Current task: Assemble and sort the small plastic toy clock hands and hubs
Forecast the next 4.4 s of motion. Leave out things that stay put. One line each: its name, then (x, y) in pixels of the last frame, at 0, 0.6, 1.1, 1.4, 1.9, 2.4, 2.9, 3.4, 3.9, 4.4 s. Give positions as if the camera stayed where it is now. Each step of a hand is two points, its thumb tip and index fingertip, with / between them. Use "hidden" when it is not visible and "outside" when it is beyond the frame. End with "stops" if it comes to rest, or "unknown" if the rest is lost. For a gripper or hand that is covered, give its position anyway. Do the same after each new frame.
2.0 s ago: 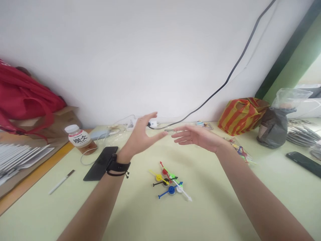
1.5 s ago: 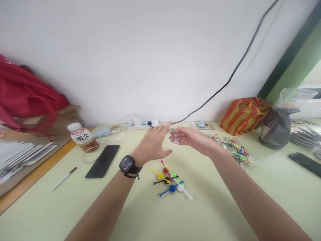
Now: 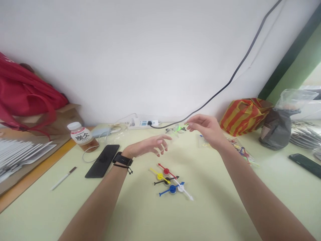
green plastic clock hand: (179, 129) (153, 150) (151, 151) (151, 150) (157, 151) (159, 152) (162, 154) (160, 153) (161, 149) (156, 138)
red plastic clock hand: (167, 171) (167, 171) (172, 162) (180, 130) (179, 134) (174, 136) (170, 143) (167, 142) (168, 140) (152, 133)
small clear plastic bag: (158, 146) (155, 146) (154, 147) (154, 146) (159, 147) (161, 148) (163, 149) (162, 148) (163, 145) (157, 136)
left hand: (165, 141)/(174, 141) (161, 140)/(170, 138) (161, 140)/(169, 139) (161, 140)/(169, 139) (166, 142)/(176, 140) (169, 144)/(178, 138) (170, 142)/(179, 145) (167, 139)/(179, 138) (166, 134)/(173, 144) (158, 132)/(158, 132)
right hand: (190, 124)/(188, 124) (173, 159)/(171, 161) (171, 158)/(164, 156) (185, 126)/(185, 126) (183, 129)/(184, 129) (180, 131)/(182, 132) (175, 140)/(177, 140) (176, 139)/(176, 144) (188, 128)/(181, 124) (160, 169)/(159, 166)

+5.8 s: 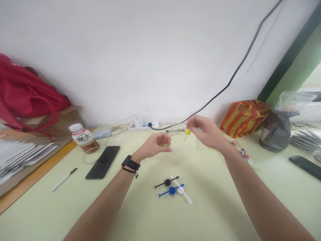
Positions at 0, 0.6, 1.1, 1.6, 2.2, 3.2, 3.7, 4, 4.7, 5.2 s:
green plastic clock hand: (165, 144) (163, 144) hidden hidden hidden (170, 154) (171, 154) (170, 153) hidden hidden
red plastic clock hand: (168, 139) (168, 139) hidden hidden (163, 141) (172, 146) (172, 147) (171, 147) hidden hidden
yellow plastic clock hand: (188, 133) (182, 132) (173, 146) (173, 150) (171, 139) (176, 153) (176, 155) (176, 154) (175, 150) (175, 150)
black plastic clock hand: (168, 182) (168, 182) (168, 182) (168, 182) (168, 182) (184, 128) (184, 133) (183, 132) (179, 137) (180, 141)
small clear plastic bag: (166, 142) (166, 142) (168, 144) (169, 149) (167, 141) (173, 152) stops
left hand: (173, 151)/(170, 144) (173, 150)/(169, 144) (173, 151)/(169, 143) (175, 155)/(174, 143) (176, 149)/(172, 138) (181, 161)/(179, 152) (181, 162)/(179, 153) (180, 161)/(178, 151) (179, 157)/(177, 149) (179, 157)/(178, 150)
right hand: (192, 129)/(188, 128) (191, 129)/(186, 128) (190, 132)/(187, 130) (186, 138)/(186, 141) (177, 181)/(178, 180) (193, 126)/(189, 127) (190, 130)/(184, 129) (188, 130)/(181, 132) (186, 131)/(181, 132) (181, 134)/(182, 138)

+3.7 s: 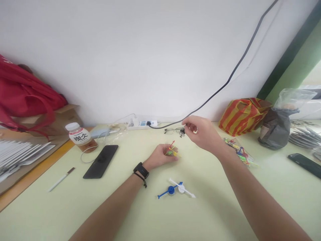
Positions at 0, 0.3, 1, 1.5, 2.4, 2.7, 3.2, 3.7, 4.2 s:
yellow plastic clock hand: (175, 153) (174, 153) (173, 149) (173, 149) hidden hidden (170, 143) hidden hidden
black plastic clock hand: (183, 131) (181, 131) (177, 135) (178, 139) (171, 150) (171, 149) (169, 141) (172, 144) (175, 147)
white plastic clock hand: (182, 189) (182, 189) (182, 189) (182, 189) (182, 189) (182, 189) (182, 189) (175, 167) (179, 129)
small clear plastic bag: (172, 151) (171, 151) (170, 149) (170, 150) (170, 150) (171, 150) (167, 142) (168, 146) (172, 149)
left hand: (180, 161)/(178, 152) (179, 160)/(177, 150) (178, 156)/(176, 148) (177, 156)/(177, 149) (176, 155)/(175, 149) (178, 155)/(176, 151) (174, 149)/(169, 145) (177, 156)/(176, 149) (179, 157)/(179, 149)
right hand: (188, 128)/(182, 128) (186, 128)/(179, 130) (184, 130)/(179, 131) (180, 133)/(181, 137) (185, 135)/(182, 141) (180, 138)/(176, 143) (174, 187)/(171, 182) (177, 155)/(173, 157) (186, 123)/(185, 123)

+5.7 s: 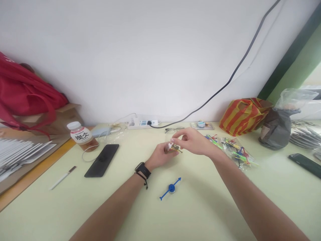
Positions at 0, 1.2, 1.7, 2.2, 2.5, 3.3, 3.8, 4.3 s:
blue plastic clock hand: (172, 188) (167, 180) (181, 130) (179, 130) (176, 134) (177, 146) (178, 152) (175, 152)
left hand: (179, 153)/(177, 151) (177, 148)/(177, 143) (180, 152)/(178, 144) (179, 152)/(177, 143) (177, 151)/(177, 143) (178, 152)/(179, 144) (176, 146)/(178, 145) (167, 138)/(167, 137)
right hand: (173, 141)/(172, 146) (162, 175)/(162, 183) (184, 124)/(181, 125) (185, 125)/(180, 128) (185, 133)/(184, 141) (181, 139)/(180, 145) (177, 135)/(180, 124) (178, 137)/(180, 139)

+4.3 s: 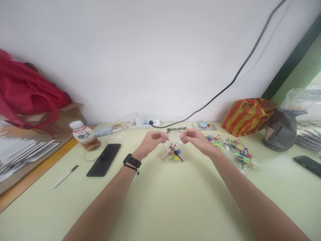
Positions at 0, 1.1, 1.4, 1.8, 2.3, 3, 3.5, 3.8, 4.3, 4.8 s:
yellow plastic clock hand: (176, 157) (174, 149) (171, 149) (175, 148) (174, 153) (173, 148) (174, 147) (174, 146) (173, 148) (173, 152)
blue plastic clock hand: (177, 153) (175, 146) (173, 145) (177, 144) (175, 148) (174, 144) (174, 143) stops
small clear plastic bag: (173, 150) (172, 143) (169, 143) (173, 142) (172, 146) (170, 142) (171, 141) stops
left hand: (169, 138)/(169, 137) (167, 133)/(165, 131) (167, 132)/(166, 131) (169, 133)/(168, 132) (165, 134)/(165, 131) (166, 132)/(164, 132) (161, 133)/(163, 131) (165, 134)/(164, 129) (164, 131)/(165, 130) (167, 134)/(168, 133)
right hand: (181, 138)/(182, 139) (181, 130)/(180, 131) (178, 135)/(178, 133) (180, 132)/(180, 133) (181, 134)/(179, 131) (178, 132)/(177, 129) (183, 132)/(180, 132) (180, 132)/(179, 129) (181, 131)/(179, 129) (178, 133)/(176, 131)

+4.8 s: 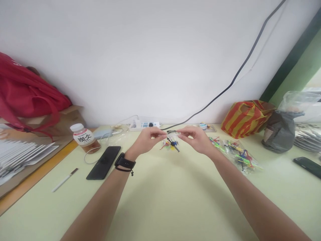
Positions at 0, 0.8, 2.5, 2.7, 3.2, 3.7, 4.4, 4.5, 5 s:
yellow plastic clock hand: (173, 154) (173, 161) hidden hidden hidden hidden hidden hidden hidden
blue plastic clock hand: (174, 144) (175, 155) hidden hidden hidden hidden hidden hidden hidden
small clear plastic bag: (171, 142) (171, 155) (212, 162) (212, 162) (212, 162) (212, 162) (212, 162) (212, 162) (208, 160)
left hand: (167, 136)/(168, 136) (172, 143)/(170, 147) (169, 133)/(172, 129) (172, 137)/(175, 125) unknown
right hand: (178, 135)/(176, 134) (174, 143)/(177, 149) (172, 138)/(171, 129) (175, 139)/(173, 130) unknown

